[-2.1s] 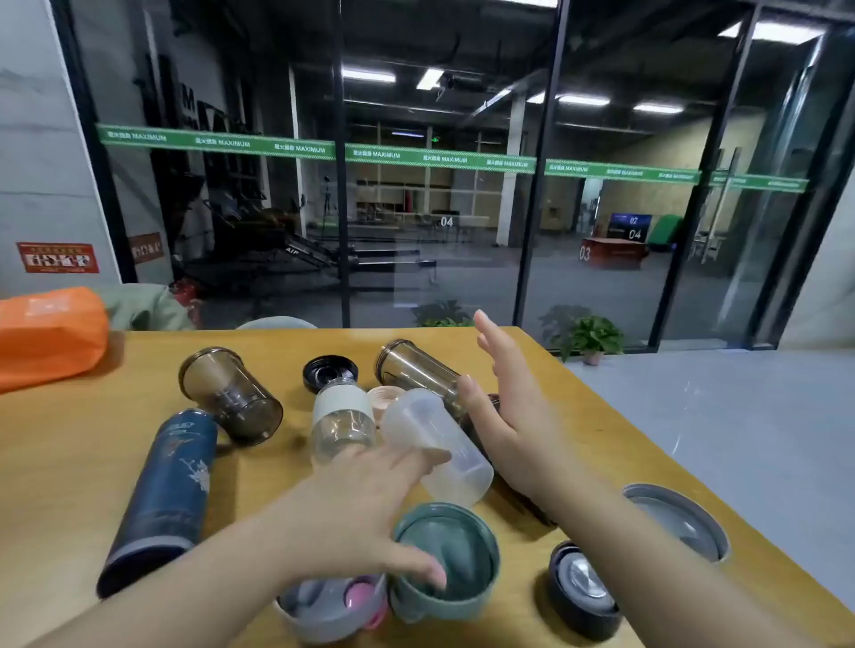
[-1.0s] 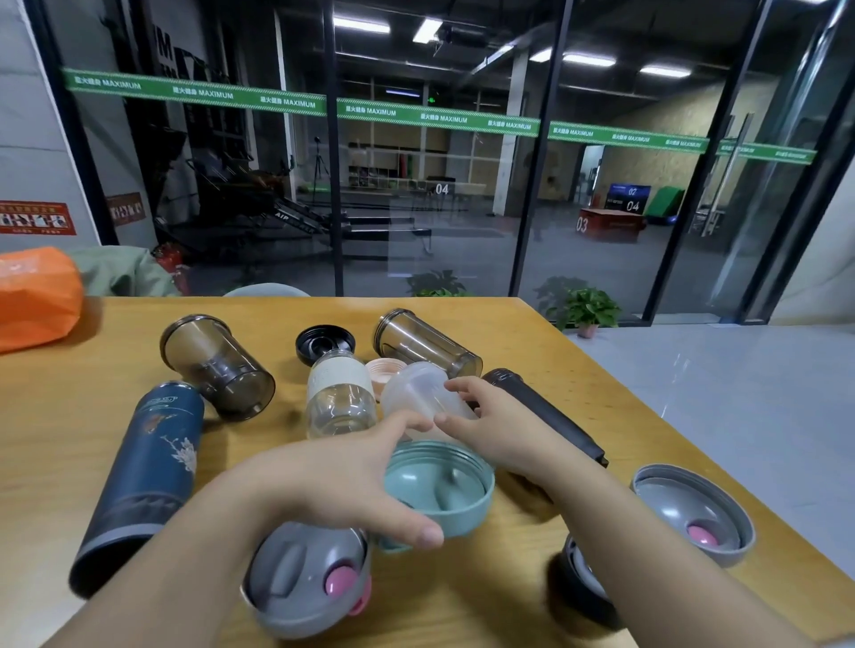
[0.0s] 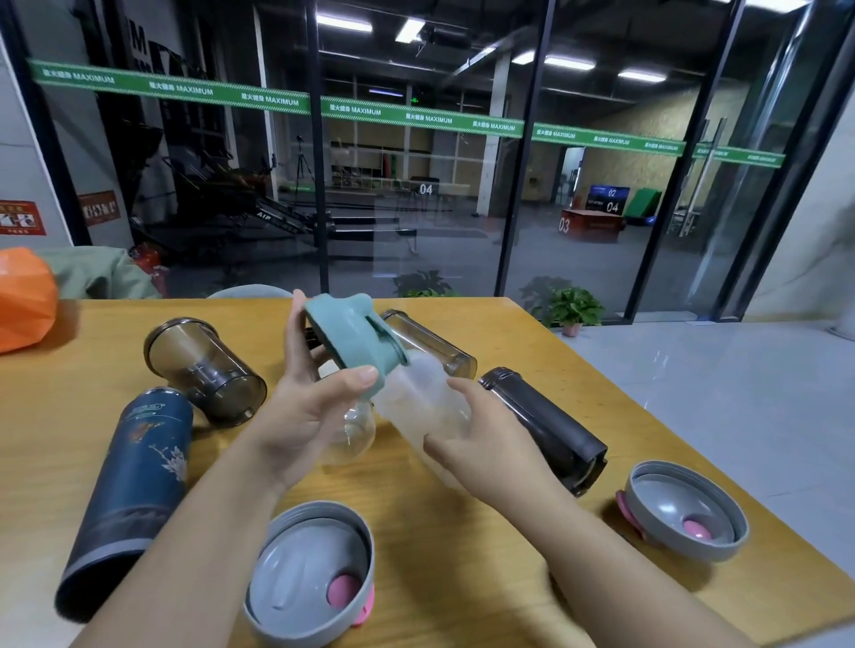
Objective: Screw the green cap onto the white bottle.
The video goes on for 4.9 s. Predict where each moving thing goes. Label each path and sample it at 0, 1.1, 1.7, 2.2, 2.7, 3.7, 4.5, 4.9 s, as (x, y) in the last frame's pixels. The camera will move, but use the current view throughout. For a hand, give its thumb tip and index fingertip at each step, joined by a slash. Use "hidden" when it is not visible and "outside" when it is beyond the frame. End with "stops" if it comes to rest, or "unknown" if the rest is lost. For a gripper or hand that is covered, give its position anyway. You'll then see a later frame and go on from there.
green shaker cap: (354, 337) (306, 331) (309, 334) (313, 333) (311, 338) (305, 338) (300, 337) (308, 336)
frosted white bottle: (425, 412) (441, 342) (406, 357) (397, 364) (400, 381) (397, 380) (389, 379) (396, 390)
left hand: (386, 392)/(324, 284) (301, 335)/(317, 316) (322, 347)/(341, 330) (322, 345)/(348, 327) (328, 359)/(354, 340) (319, 364)/(341, 340) (313, 360)/(341, 336) (317, 363)/(352, 335)
right hand: (427, 432)/(445, 367) (480, 354)/(477, 330) (454, 389)/(442, 328) (430, 407)/(434, 336) (420, 448)/(445, 350) (430, 444)/(446, 360) (422, 453)/(444, 360) (465, 376)/(432, 421)

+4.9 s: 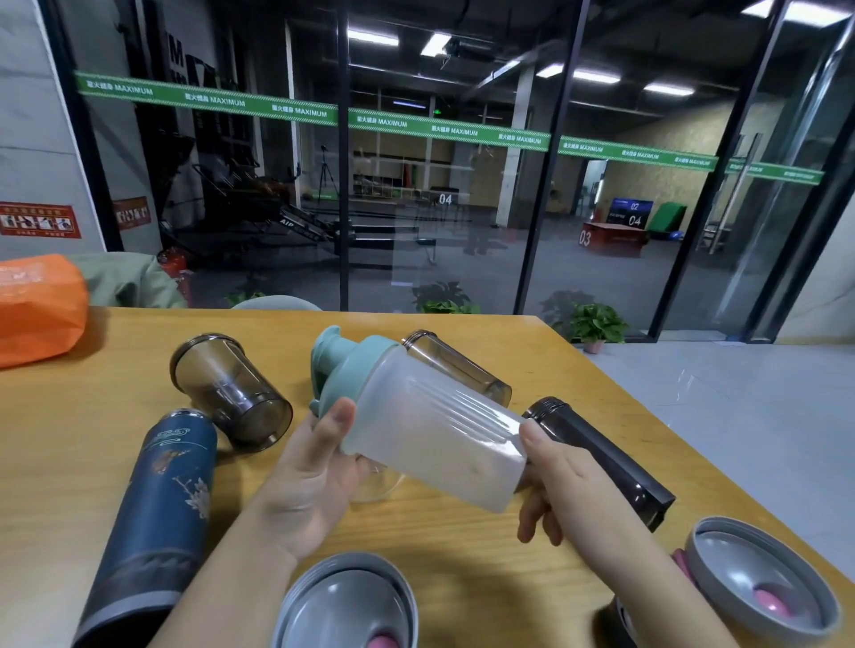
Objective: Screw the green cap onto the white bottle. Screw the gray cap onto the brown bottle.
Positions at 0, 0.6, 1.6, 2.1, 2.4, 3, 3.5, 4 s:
green shaker cap: (350, 373) (343, 371) (351, 372) (349, 373) (411, 417) (541, 314) (586, 287) (573, 321)
frosted white bottle: (440, 432) (429, 422) (436, 433) (424, 460) (463, 525) (560, 426) (584, 365) (570, 377)
gray cap with pink flip top: (346, 608) (346, 608) (346, 608) (346, 608) (346, 608) (344, 629) (427, 554) (472, 488)
left hand: (361, 406)/(392, 367) (351, 397)/(385, 365) (360, 410)/(394, 365) (352, 415)/(386, 366) (408, 478)/(417, 403) (389, 626)/(406, 579) (433, 515)/(444, 513) (446, 484)/(463, 478)
right hand: (519, 422)/(477, 466) (487, 473)/(486, 417) (514, 441)/(477, 437) (484, 474)/(471, 413) (419, 523)/(450, 392) (521, 403)/(572, 323) (551, 357)/(609, 296) (548, 374)/(583, 334)

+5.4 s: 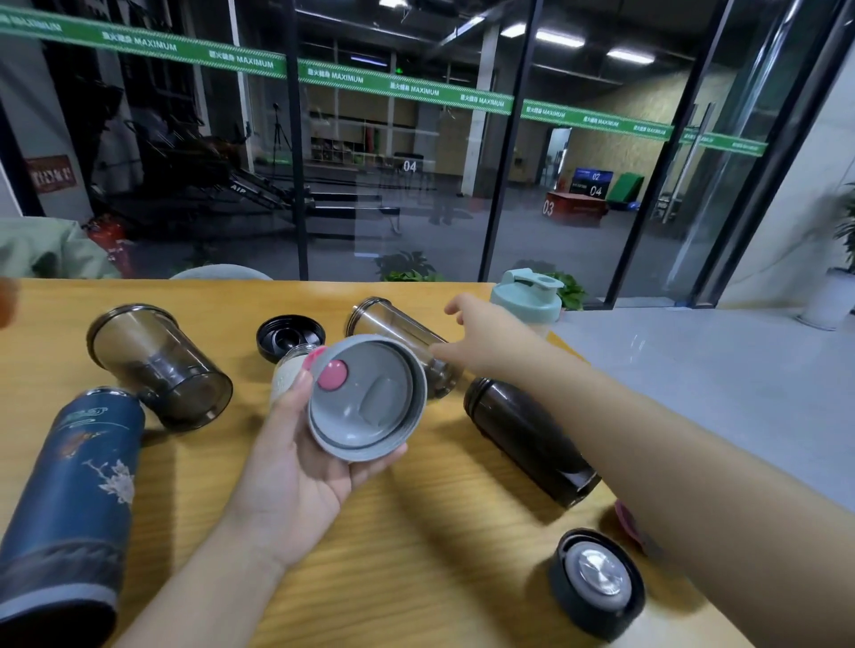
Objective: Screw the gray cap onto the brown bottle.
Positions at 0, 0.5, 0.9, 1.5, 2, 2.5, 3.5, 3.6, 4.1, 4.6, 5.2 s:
gray cap with pink flip top: (366, 397) (309, 363) (300, 361) (342, 381) (357, 405) (362, 404) (361, 408) (363, 406) (362, 406) (364, 410) (396, 441)
brown translucent shaker bottle: (405, 337) (396, 339) (395, 302) (491, 350) (521, 432) (516, 451) (509, 455) (509, 456) (511, 462) (512, 467) (549, 475)
left hand: (327, 363)/(357, 346) (260, 356)/(311, 332) (263, 354)/(300, 332) (330, 377)/(347, 355) (368, 415)/(370, 358) (397, 436)/(399, 382) (394, 432)/(394, 379) (393, 427)/(389, 374) (404, 439)/(386, 364) (402, 440)/(400, 376) (383, 460)/(393, 374)
right hand: (426, 345)/(446, 307) (413, 380)/(436, 346) (410, 341)/(440, 321) (514, 423)/(550, 360) (538, 515)/(580, 406) (555, 549)/(581, 427) (556, 560)/(567, 429) (557, 567)/(565, 429) (555, 557)/(562, 435) (562, 542)/(553, 426) (613, 523)/(599, 426)

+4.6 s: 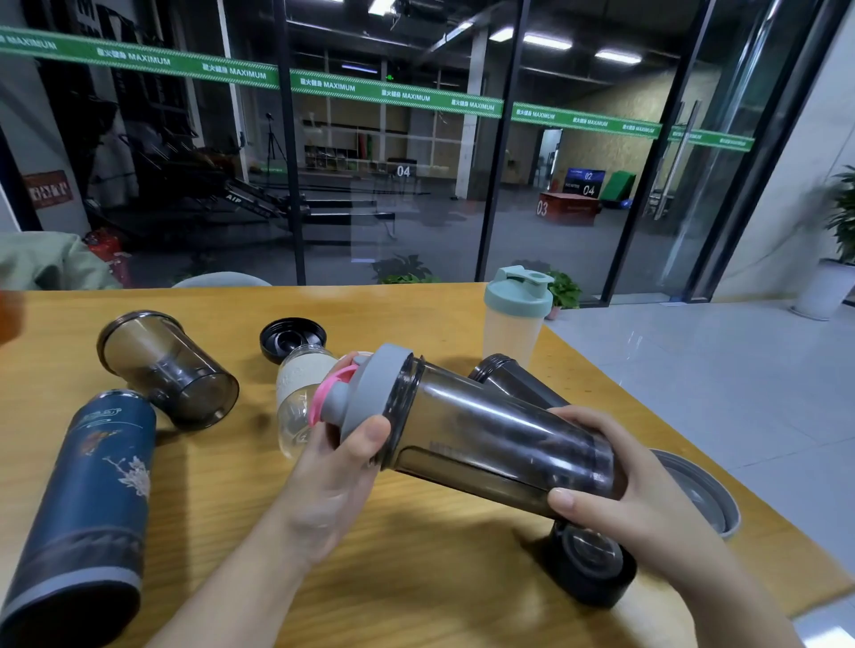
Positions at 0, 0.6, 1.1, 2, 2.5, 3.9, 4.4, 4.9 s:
gray cap with pink flip top: (366, 397) (395, 423) (403, 429) (389, 425) (387, 441) (401, 430) stops
brown translucent shaker bottle: (502, 440) (531, 442) (541, 451) (536, 439) (534, 448) (536, 449) (543, 440) (540, 450)
left hand: (402, 423)/(399, 369) (385, 440)/(392, 366) (433, 488)/(412, 371) (428, 462)/(404, 364) (405, 432)/(416, 383) (442, 496)/(403, 387) (424, 456)/(410, 371) (436, 467)/(411, 373)
right hand: (553, 512)/(543, 409) (598, 492)/(585, 406) (588, 470)/(580, 415) (581, 479)/(604, 405) (564, 492)/(600, 403) (604, 425)/(561, 426) (600, 456)/(601, 393) (600, 478)/(579, 396)

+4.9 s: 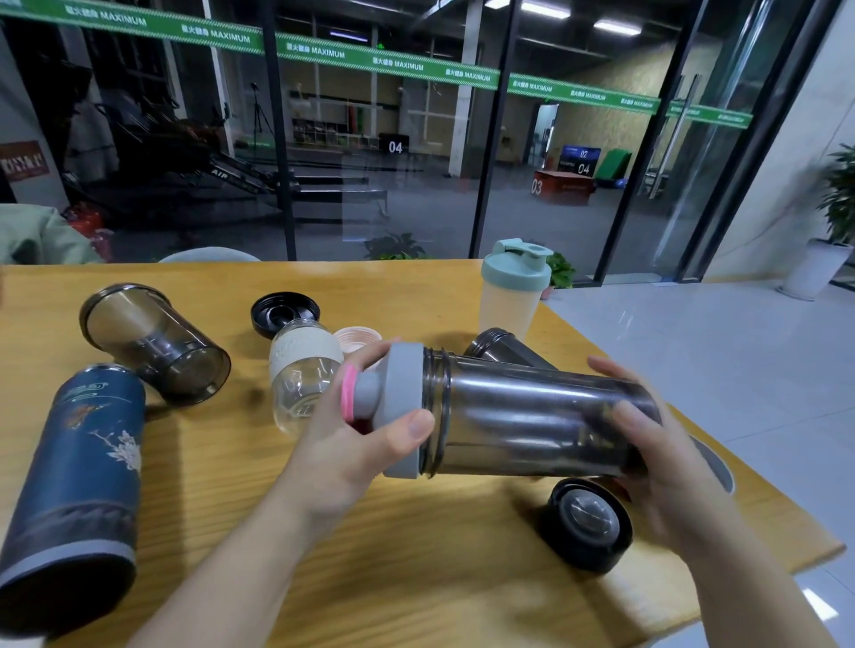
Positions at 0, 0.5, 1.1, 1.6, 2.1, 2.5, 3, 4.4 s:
left hand: (437, 436)/(409, 344) (445, 426)/(415, 349) (409, 401)/(425, 373) (413, 405)/(423, 363) (431, 417)/(423, 373) (419, 414)/(431, 375) (431, 426)/(403, 339) (438, 445)/(412, 349)
right hand: (604, 444)/(581, 365) (603, 427)/(603, 365) (577, 439)/(607, 364) (583, 428)/(603, 363) (583, 435)/(605, 369) (588, 437)/(617, 365) (589, 424)/(608, 363) (583, 387)/(560, 388)

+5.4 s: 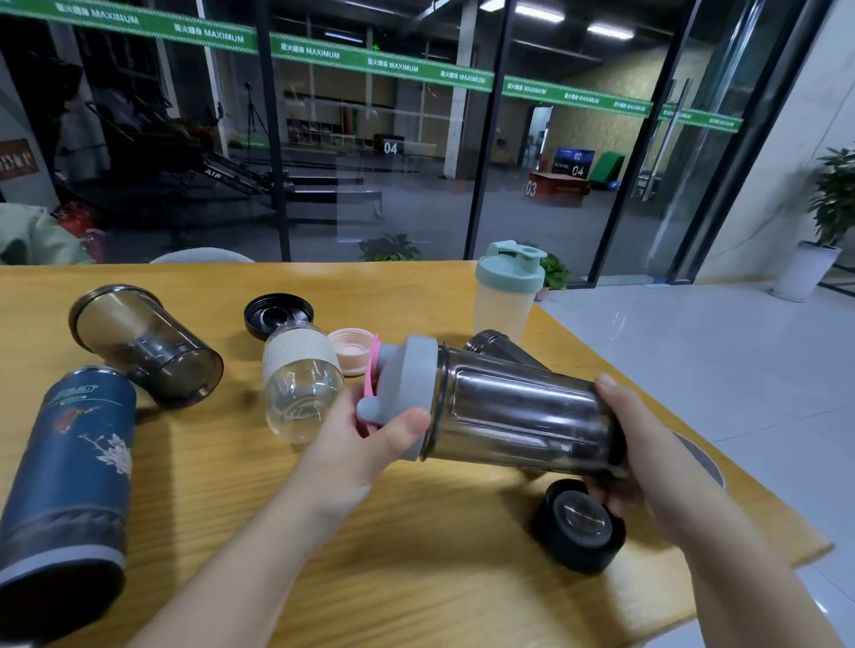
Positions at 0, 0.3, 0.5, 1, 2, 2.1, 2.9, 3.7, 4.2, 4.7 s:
gray cap with pink flip top: (405, 393) (407, 394) (389, 387) (390, 391) (386, 391) (385, 389) (371, 376) (381, 376) (375, 374) (384, 382)
brown translucent shaker bottle: (528, 414) (532, 421) (531, 405) (524, 415) (517, 415) (515, 415) (517, 396) (518, 397) (520, 392) (526, 400)
left hand: (438, 425)/(414, 369) (440, 433)/(414, 365) (415, 406)/(422, 380) (417, 405)/(423, 381) (410, 413)/(406, 379) (408, 414)/(401, 373) (388, 393)/(406, 352) (400, 406)/(405, 353) (396, 393)/(410, 357) (397, 397)/(413, 369)
right hand: (590, 377)/(571, 435) (595, 394)/(556, 399) (617, 424)/(598, 343) (606, 442)/(570, 357) (567, 447)/(552, 377) (578, 431)/(549, 378) (576, 489)/(585, 348) (591, 396)/(571, 409) (561, 464)/(587, 323) (569, 503)/(609, 361)

